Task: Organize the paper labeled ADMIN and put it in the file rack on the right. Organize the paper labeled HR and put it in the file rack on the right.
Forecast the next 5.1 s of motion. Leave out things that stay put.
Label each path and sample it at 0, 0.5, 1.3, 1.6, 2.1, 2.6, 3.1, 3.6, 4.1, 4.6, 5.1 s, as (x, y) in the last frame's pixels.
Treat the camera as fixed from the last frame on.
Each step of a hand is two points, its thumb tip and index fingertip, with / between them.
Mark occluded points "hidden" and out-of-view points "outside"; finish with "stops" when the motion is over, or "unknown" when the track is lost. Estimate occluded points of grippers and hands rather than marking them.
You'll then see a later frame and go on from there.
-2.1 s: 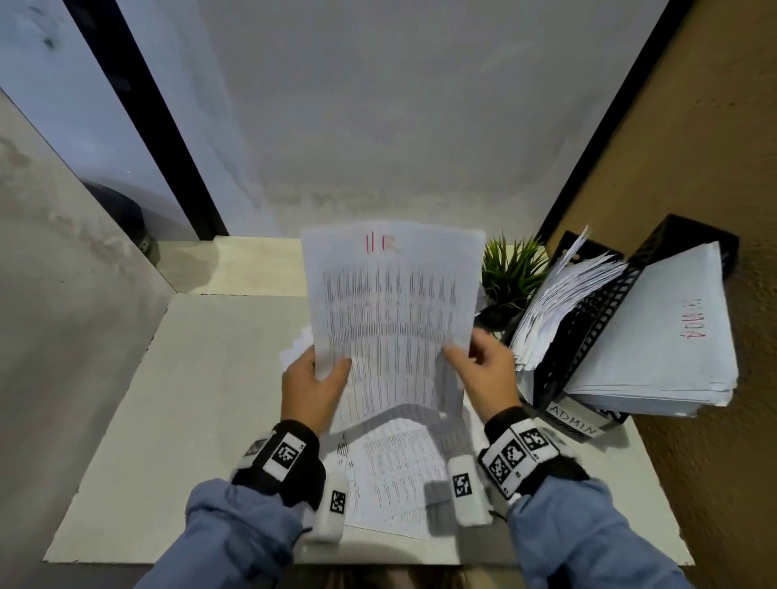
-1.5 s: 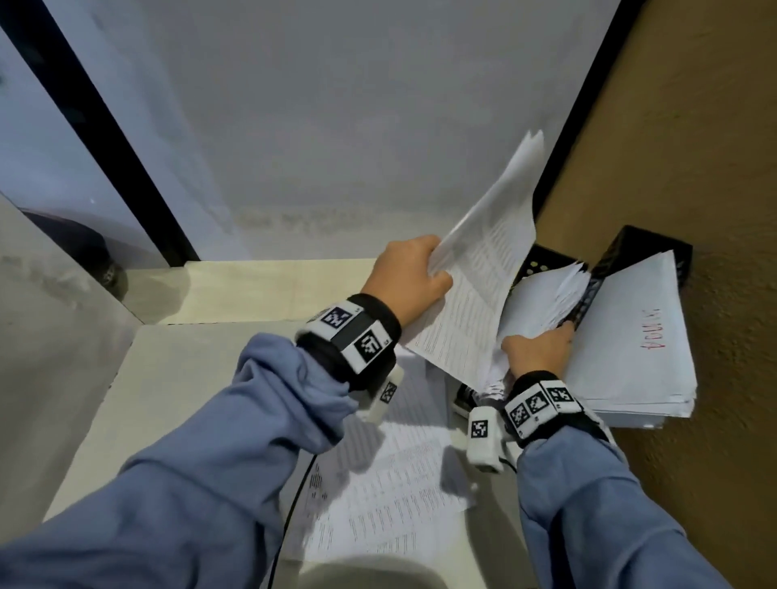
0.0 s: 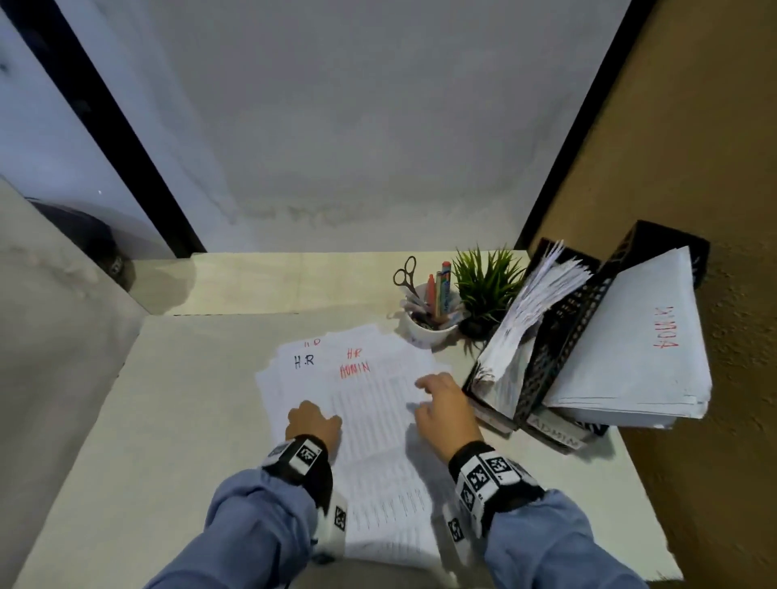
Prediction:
printed sheets labeled ADMIN: (381, 452) (370, 455) (380, 450) (379, 451) (371, 440) (364, 402) (500, 282) (701, 275) (619, 326) (637, 330) (637, 330)
printed sheets labeled HR: hidden hidden hidden hidden hidden (446, 457) (446, 457) (446, 457) (446, 457) (446, 457) (393, 440)
left hand: (334, 420)/(316, 416) (323, 435)/(320, 444) (340, 451)/(324, 442) (286, 413)/(281, 433) (310, 390)/(320, 393) (331, 415)/(333, 412) (457, 325)/(428, 362) (592, 349)/(630, 292) (592, 387)/(593, 364) (380, 405)/(370, 391) (344, 457)/(349, 451)
right hand: (425, 400)/(416, 380) (435, 454)/(429, 446) (418, 429)/(430, 405) (451, 432)/(446, 418) (417, 420)/(422, 395) (404, 407)/(401, 406) (638, 344)/(672, 320) (642, 381)/(643, 375) (665, 369)/(669, 350) (579, 367)/(568, 345) (447, 458)/(449, 443)

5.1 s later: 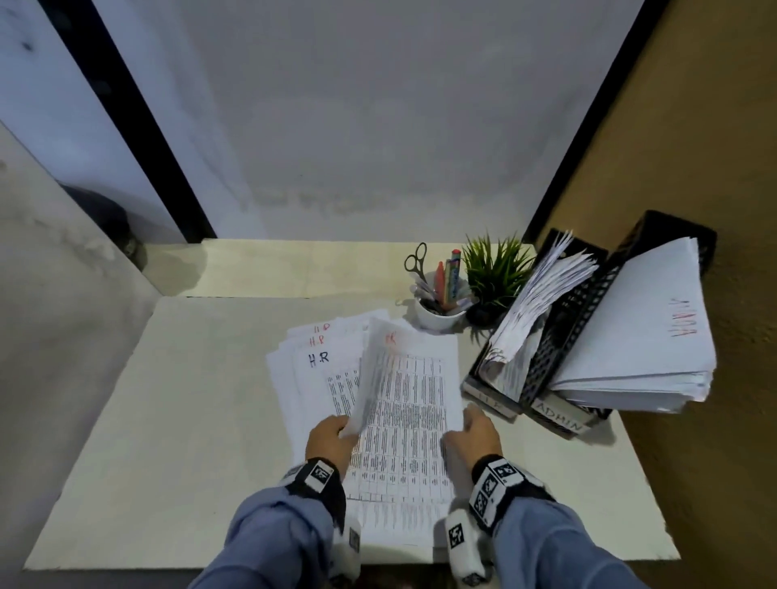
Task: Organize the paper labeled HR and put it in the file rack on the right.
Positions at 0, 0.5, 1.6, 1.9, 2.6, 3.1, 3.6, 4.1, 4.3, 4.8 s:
printed sheets labeled HR: (407, 413) (379, 449) (376, 455) (361, 456) (369, 442) (364, 440) (345, 340) (353, 333) (398, 249) (567, 238)
left hand: (354, 435)/(359, 430) (316, 439)/(328, 439) (319, 423)/(335, 413) (323, 434)/(338, 430) (316, 398)/(309, 396) (316, 411)/(324, 407) (326, 340)/(325, 333) (329, 368)/(327, 366) (366, 290)/(366, 287) (505, 246)/(501, 235)
right hand: (455, 438)/(457, 425) (433, 426)/(448, 402) (442, 430)/(436, 412) (434, 417)/(420, 407) (434, 427)/(427, 420) (431, 405)/(432, 392) (416, 340)/(418, 327) (429, 339)/(423, 335) (493, 280)/(559, 268) (555, 318)/(547, 311)

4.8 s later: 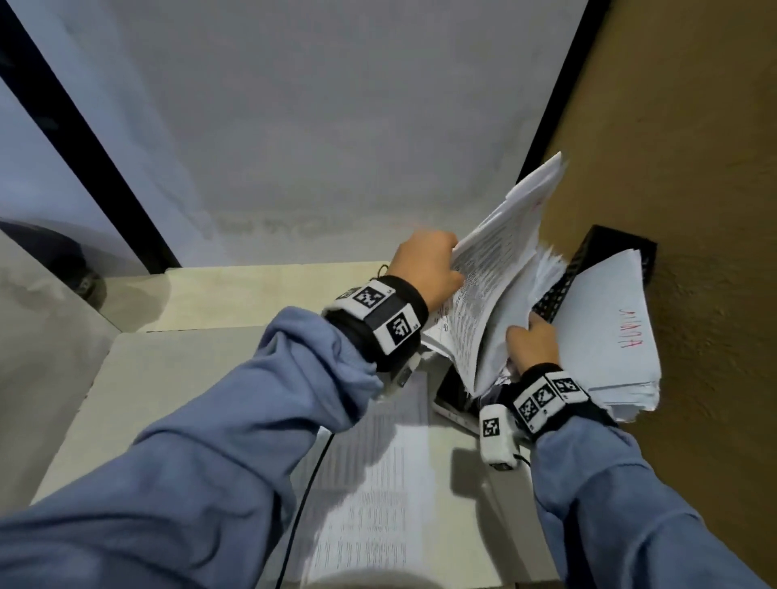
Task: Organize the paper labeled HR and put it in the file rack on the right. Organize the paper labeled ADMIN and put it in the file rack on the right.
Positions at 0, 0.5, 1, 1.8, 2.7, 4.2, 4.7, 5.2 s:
printed sheets labeled HR: (488, 273) (507, 283) (513, 283) hidden hidden hidden hidden hidden
printed sheets labeled ADMIN: (370, 474) (370, 474) (370, 474) (370, 474) (341, 450) (341, 482) (337, 475) (320, 363)
left hand: (457, 269)/(453, 258) (488, 317)/(480, 303) (491, 308)/(478, 300) (289, 443)/(278, 440) (271, 427)/(254, 455) (270, 442)/(268, 432) (269, 445)/(258, 448) (281, 370)/(270, 355)
right hand: (515, 335)/(508, 327) (498, 329)/(511, 311) (497, 330)/(511, 302) (414, 456)/(424, 461) (416, 431)/(414, 434) (403, 440)/(408, 437) (400, 444)/(404, 431) (381, 364)/(377, 347)

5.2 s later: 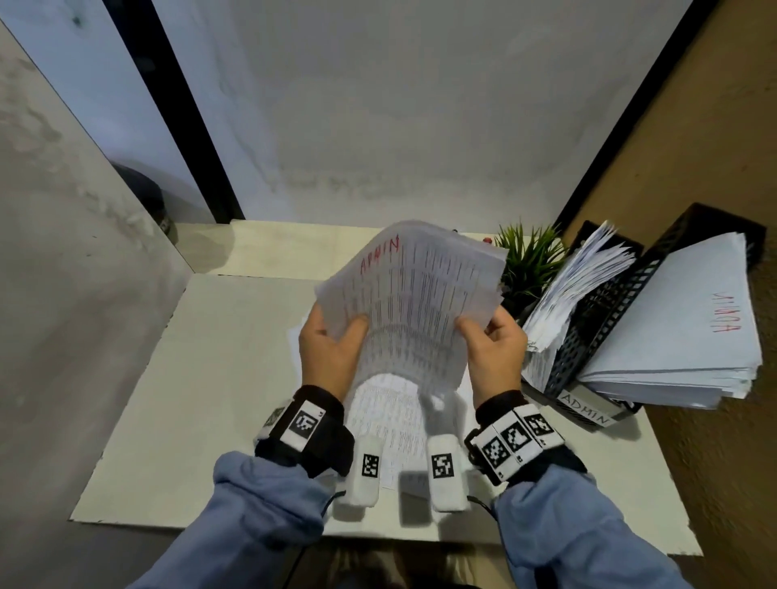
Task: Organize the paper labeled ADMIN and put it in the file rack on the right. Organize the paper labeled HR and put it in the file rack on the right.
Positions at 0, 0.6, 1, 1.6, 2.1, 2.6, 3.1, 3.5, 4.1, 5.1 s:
printed sheets labeled ADMIN: (407, 310) (477, 255) (686, 248) outside (686, 298) (674, 302) (676, 315) stops
printed sheets labeled HR: (393, 423) (393, 423) (393, 423) (393, 423) (393, 423) (393, 423) (393, 423) (393, 423) (414, 385) (390, 407)
left hand: (363, 314)/(352, 300) (431, 291)/(434, 303) (633, 283)/(650, 271) (670, 351)/(704, 306) (615, 351)/(620, 343) (630, 355)/(628, 348) (502, 390)/(508, 391) (357, 403)/(327, 379) (351, 416)/(358, 415) (321, 386)/(323, 384)
right hand: (460, 320)/(461, 302) (590, 295)/(621, 269) (672, 349)/(699, 354) unknown

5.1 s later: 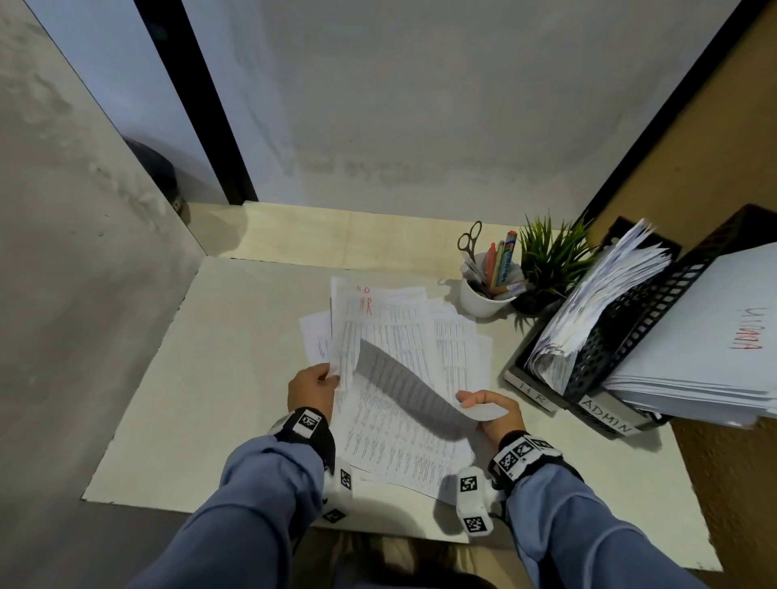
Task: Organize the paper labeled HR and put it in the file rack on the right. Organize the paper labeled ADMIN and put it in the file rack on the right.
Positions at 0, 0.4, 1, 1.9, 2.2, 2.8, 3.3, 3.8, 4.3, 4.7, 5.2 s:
printed sheets labeled HR: (407, 407) (403, 401) (419, 410) (452, 276) (541, 216) (639, 276) (614, 285) hidden hidden hidden hidden
printed sheets labeled ADMIN: hidden hidden hidden (454, 430) (454, 430) (454, 430) (454, 430) (454, 430) (437, 397) (436, 410) (433, 418)
left hand: (333, 378)/(335, 375) (320, 374)/(330, 364) (360, 359)/(371, 378) (393, 300)/(392, 314) (478, 221)/(471, 239) (595, 251)/(591, 256) (605, 259)/(585, 276) (355, 384)/(347, 380) (379, 403)/(378, 401) (353, 411)/(367, 405) (369, 387)/(356, 393)
right hand: (463, 416)/(465, 411) (463, 416)/(465, 409) (458, 403)/(462, 382) (527, 286)/(540, 268) (554, 304)/(578, 326) (631, 294)/(625, 284) (597, 295)/(624, 283) (486, 414)/(492, 422) (476, 419)/(471, 404) (479, 409)/(478, 398) (482, 425)/(478, 414)

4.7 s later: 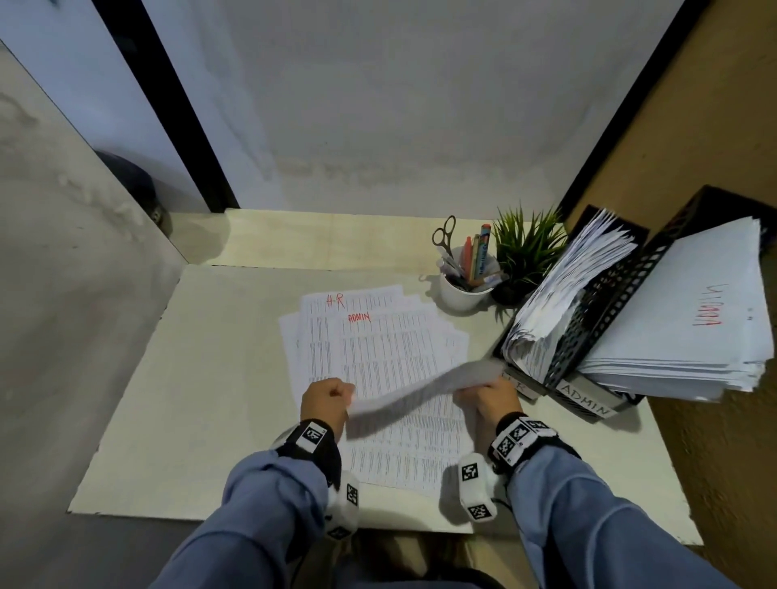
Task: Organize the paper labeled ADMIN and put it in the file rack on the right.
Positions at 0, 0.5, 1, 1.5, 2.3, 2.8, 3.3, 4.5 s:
printed sheets labeled ADMIN: (410, 401) (408, 408) (406, 414) (405, 346) (508, 235) outside outside (721, 311)
left hand: (336, 409)/(349, 402) (352, 385)/(338, 391) (334, 419)/(350, 406) (355, 343)/(354, 339) (430, 271)/(411, 292) (661, 291)/(712, 231) (638, 330)/(678, 284) (391, 367)/(394, 358)
right hand: (460, 400)/(458, 388) (464, 416)/(457, 405) (461, 403)/(465, 396) (455, 339)/(447, 336) (600, 300)/(610, 272) (682, 350)/(696, 352) (722, 310)/(720, 303) (564, 326)/(552, 299)

